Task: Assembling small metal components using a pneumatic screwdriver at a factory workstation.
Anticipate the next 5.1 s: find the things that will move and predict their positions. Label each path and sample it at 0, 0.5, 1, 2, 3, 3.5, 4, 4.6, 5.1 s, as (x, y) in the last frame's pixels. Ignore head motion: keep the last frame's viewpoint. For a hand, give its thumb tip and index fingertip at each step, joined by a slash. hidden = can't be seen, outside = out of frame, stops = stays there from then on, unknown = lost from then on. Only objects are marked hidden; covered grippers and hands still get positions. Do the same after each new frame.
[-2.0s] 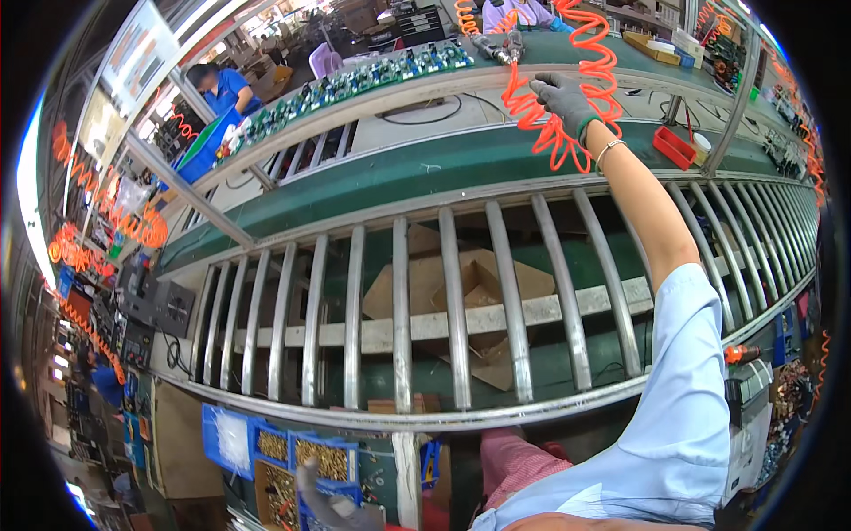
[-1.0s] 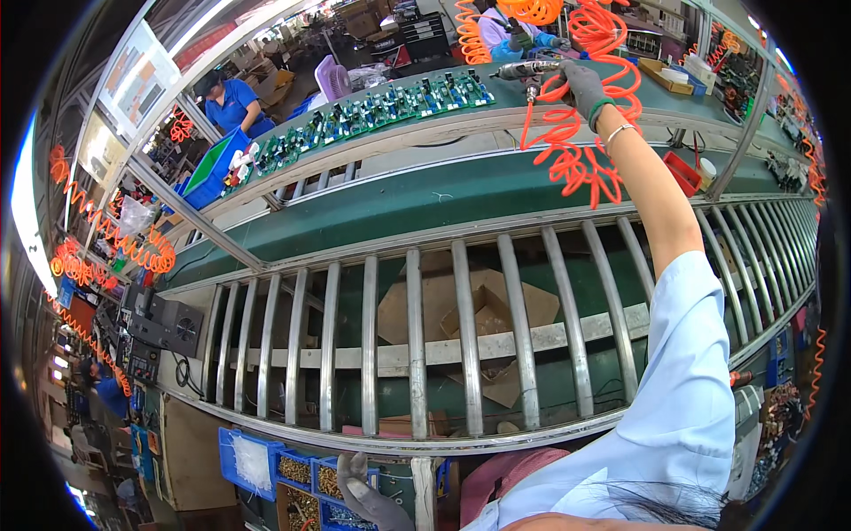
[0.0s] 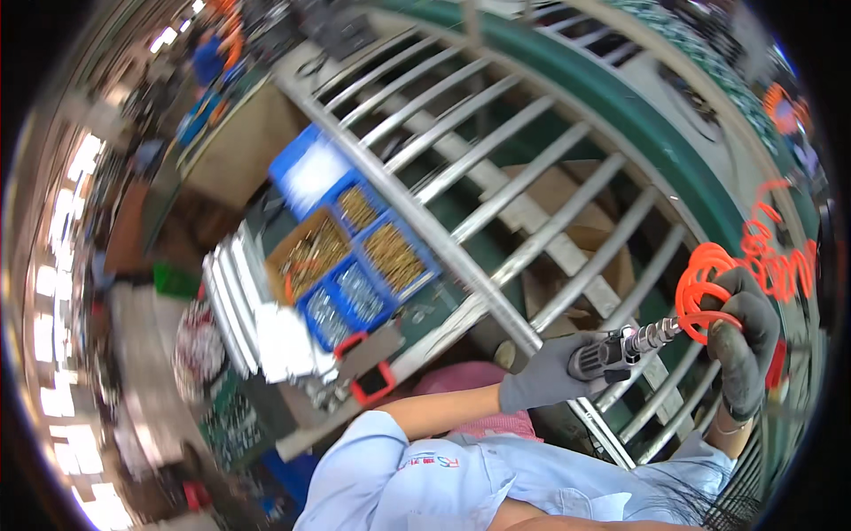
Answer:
pneumatic screwdriver: (614, 353) (412, 436) (436, 502) (501, 489) (513, 488) (515, 480) (522, 501) (523, 502) (538, 486)
orange coiled air hose: (738, 276) (521, 397) (539, 499) (612, 496) (621, 487) (622, 475) (621, 508) (626, 498) (643, 480)
flat rectangular metal plate: (368, 353) (368, 353) (368, 353) (366, 359) (257, 325) (267, 355) stops
flat rectangular metal plate: hidden (300, 404) (300, 404) (300, 404) (300, 404) (300, 404) (248, 423) (357, 385) (353, 393)
left hand: (604, 387)/(605, 338) (423, 437)/(400, 415) (437, 488)/(419, 471) (358, 382)/(356, 379) (283, 326)/(276, 322) (276, 396)/(271, 399) (247, 416)/(249, 416) (337, 347)/(335, 341) (330, 306)/(333, 303)
right hand: (718, 333)/(725, 334) (406, 455)/(436, 379) (427, 497)/(428, 484) (499, 479)/(514, 461) (509, 474)/(523, 460) (512, 468)/(522, 452) (522, 490)/(537, 476) (522, 490)/(540, 473) (533, 476)/(554, 454)

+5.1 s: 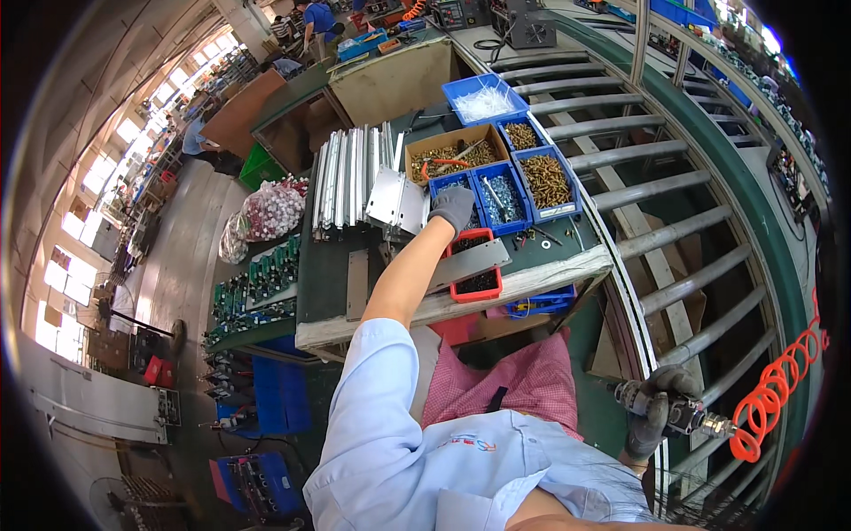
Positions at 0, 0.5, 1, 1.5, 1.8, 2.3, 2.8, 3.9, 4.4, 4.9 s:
pneumatic screwdriver: (666, 408) (636, 473) (629, 449) (578, 292) (560, 272) (547, 203) (522, 186) (580, 264) (588, 290) (577, 290)
orange coiled air hose: (774, 396) (748, 464) (749, 448) (736, 300) (718, 275) (712, 220) (682, 179) (737, 297) stops
flat rectangular metal plate: (467, 264) (467, 264) (467, 264) (467, 264) (467, 264) (467, 264) (487, 258) (471, 260) stops
left hand: (462, 203)/(464, 203) (448, 170)/(452, 170) (449, 196)/(458, 188) (478, 260)/(488, 256) (470, 253)/(481, 257) (493, 240)/(500, 235) (500, 250)/(501, 246) (474, 254)/(485, 245) (472, 260)/(485, 258) (477, 271)/(491, 268)
right hand: (657, 400)/(680, 380) (630, 473)/(661, 453) (619, 456)/(657, 428) (575, 296)/(605, 260) (549, 268)/(573, 239) (529, 193)/(530, 176) (495, 186)/(502, 173) (549, 244)/(563, 210) (567, 276)/(594, 245) (559, 274)/(582, 244)

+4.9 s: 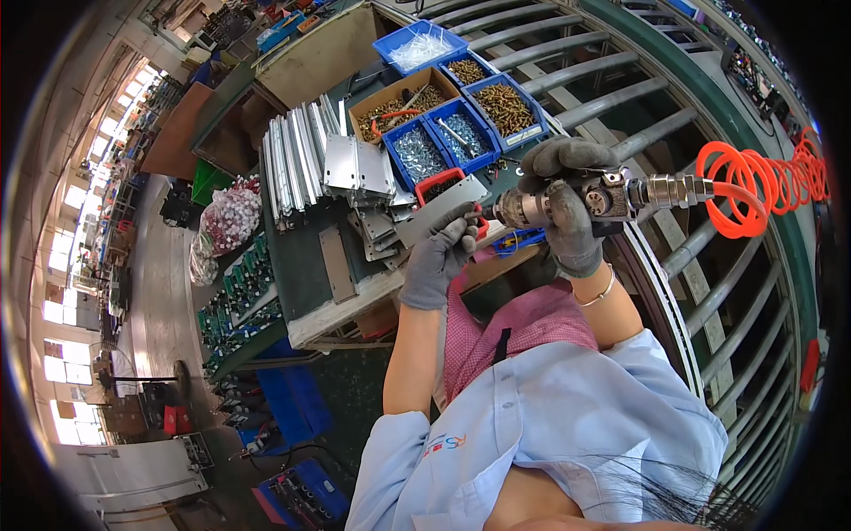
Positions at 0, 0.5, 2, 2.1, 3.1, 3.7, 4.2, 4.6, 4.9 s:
pneumatic screwdriver: (577, 203) (570, 177) (538, 163) (535, 194) (532, 206) (476, 140) (448, 154) (433, 165) (407, 168)
orange coiled air hose: (753, 186) (747, 171) (714, 147) (718, 171) (717, 168) (661, 102) (630, 99) (624, 106) (597, 96)
left hand: (453, 215)/(467, 209) (458, 203)/(471, 205) (437, 203)/(449, 193) (434, 218)/(446, 211) (431, 238)/(447, 236) (454, 206)/(449, 199) (409, 239)/(414, 247) (432, 238)/(438, 249) (433, 238)/(441, 249)
right hand: (552, 191)/(571, 151) (547, 162)/(557, 126) (511, 152)/(527, 111) (518, 191)/(537, 146) (513, 193)/(521, 158) (454, 141)/(453, 129) (428, 158)/(427, 145) (409, 176)/(408, 162) (384, 185)/(381, 169)

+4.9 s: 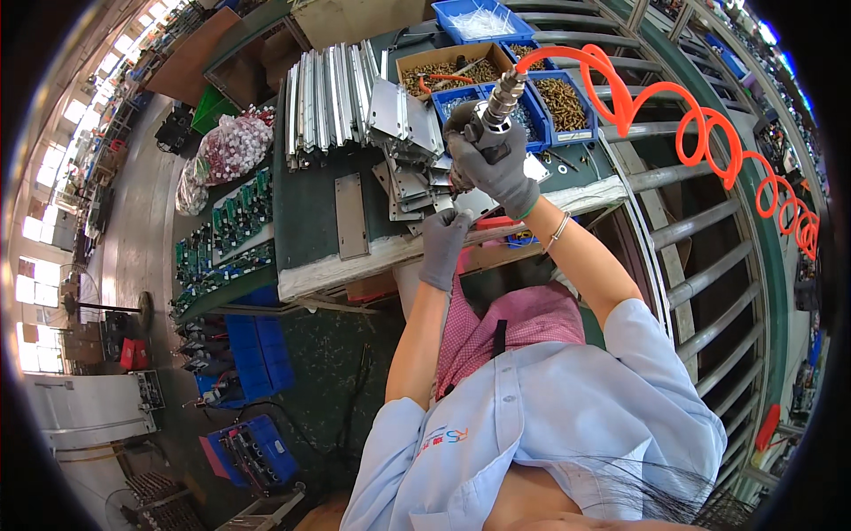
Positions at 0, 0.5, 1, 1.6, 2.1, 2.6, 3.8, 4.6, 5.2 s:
pneumatic screwdriver: (484, 131) (462, 123) (471, 112) (592, 210) (586, 210) (579, 166) (481, 154) (689, 282) (713, 313)
orange coiled air hose: (691, 133) (673, 108) (701, 121) (761, 227) (757, 229) (745, 198) (691, 144) (801, 319) (797, 333)
flat rectangular metal plate: (485, 196) (482, 195) (483, 196) (512, 190) (512, 190) (500, 188) (471, 199) (466, 114) (415, 108)
left hand: (466, 212)/(470, 225) (468, 211)/(468, 228) (461, 215)/(467, 222) (460, 233)/(476, 227) (461, 234)/(472, 228) (470, 211)/(473, 215) (455, 203)/(455, 207) (440, 119)/(430, 136) (418, 118)/(396, 125)
right hand: (454, 141)/(454, 123) (434, 133)/(438, 117) (443, 131)/(443, 109) (572, 197)/(585, 162) (570, 195)/(584, 162) (573, 144)/(575, 121) (452, 174)/(450, 154) (701, 318)/(736, 277) (717, 341)/(742, 311)

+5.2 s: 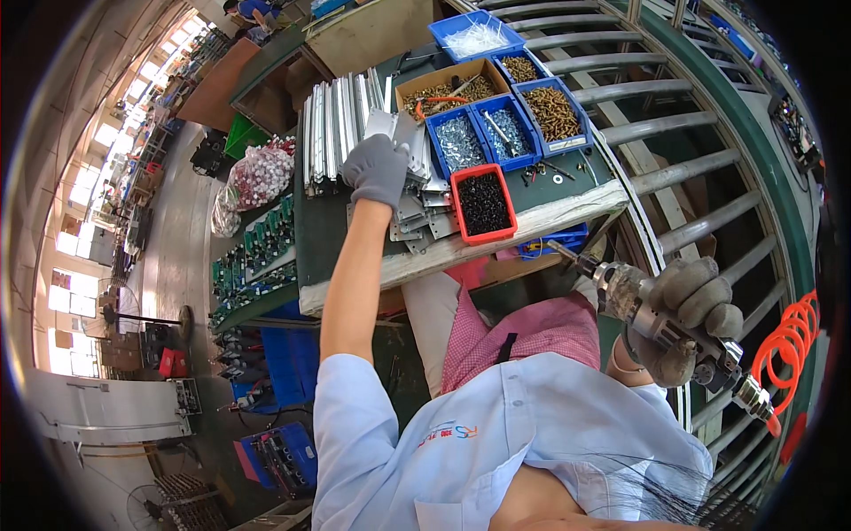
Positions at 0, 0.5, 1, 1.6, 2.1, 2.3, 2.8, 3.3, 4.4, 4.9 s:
pneumatic screwdriver: (668, 328) (667, 321) (666, 325) (679, 331) (698, 333) (706, 330) (710, 338) (709, 342) (641, 271) (635, 260)
orange coiled air hose: (786, 352) (782, 359) (779, 355) (781, 344) (788, 345) (790, 344) (791, 350) (796, 355) (777, 272) (771, 268)
flat rectangular metal plate: (403, 137) (378, 136) stops
flat rectangular metal plate: (358, 239) (358, 239) (359, 240) (475, 192) (485, 203) stops
left hand: (403, 148)/(386, 155) (362, 227)/(349, 237) (370, 243)/(363, 250) (448, 230)/(445, 225) (456, 146)/(464, 138) (462, 152)/(461, 141) (441, 123)/(446, 119) (423, 97)/(436, 94) (514, 227)/(531, 243) (511, 224)/(514, 239)
right hand: (674, 360)/(708, 325) (684, 341)/(722, 298) (682, 341)/(721, 295) (679, 350)/(714, 303) (702, 350)/(730, 309) (707, 341)/(735, 307) (712, 351)/(740, 317) (713, 360)/(743, 320) (648, 282)/(672, 235) (644, 266)/(669, 219)

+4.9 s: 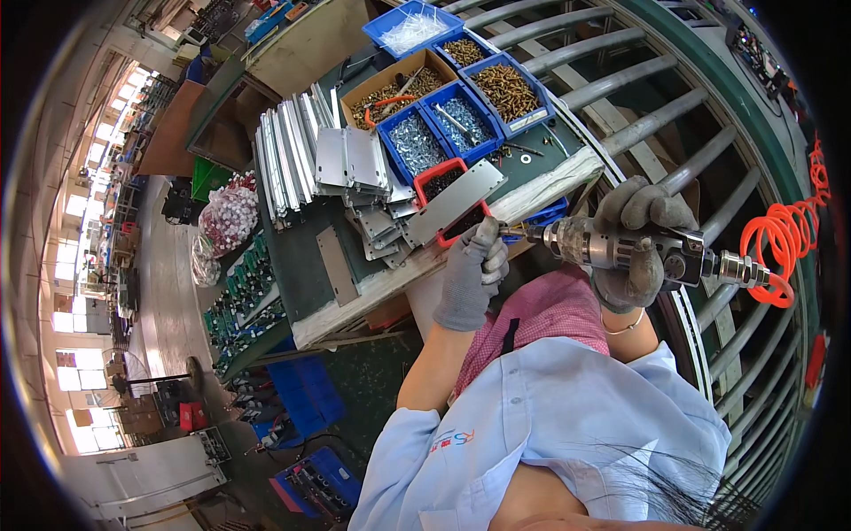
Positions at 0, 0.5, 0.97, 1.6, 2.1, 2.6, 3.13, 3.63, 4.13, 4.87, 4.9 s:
pneumatic screwdriver: (628, 250) (628, 248) (615, 191) (511, 104) (496, 92) (465, 86) (600, 160) (643, 273) (640, 276) (629, 243) (628, 244)
orange coiled air hose: (779, 239) (779, 240) (775, 202) (692, 70) (677, 61) (660, 42) (781, 168) (804, 258) (801, 261) (788, 232) (787, 233)
flat rectangular metal plate: (456, 202) (456, 202) (456, 202) (474, 188) (474, 183) (471, 183) (462, 207) stops
left hand: (486, 222)/(493, 236) (487, 223)/(501, 230) (492, 217)/(495, 209) (485, 186)/(482, 179) (486, 184)/(480, 180) (487, 185)/(482, 182) (461, 189)/(471, 172) (493, 234)/(507, 228) (494, 238)/(508, 232) (487, 237)/(503, 236) (487, 234)/(503, 233)
right hand: (639, 253)/(660, 198) (642, 245)/(655, 193) (622, 167)/(626, 132) (486, 100)/(485, 88) (464, 95)/(469, 82) (440, 104)/(445, 88) (561, 150)/(571, 102) (638, 274)/(655, 218) (634, 277)/(655, 221) (630, 236)/(645, 191) (627, 235)/(642, 191)

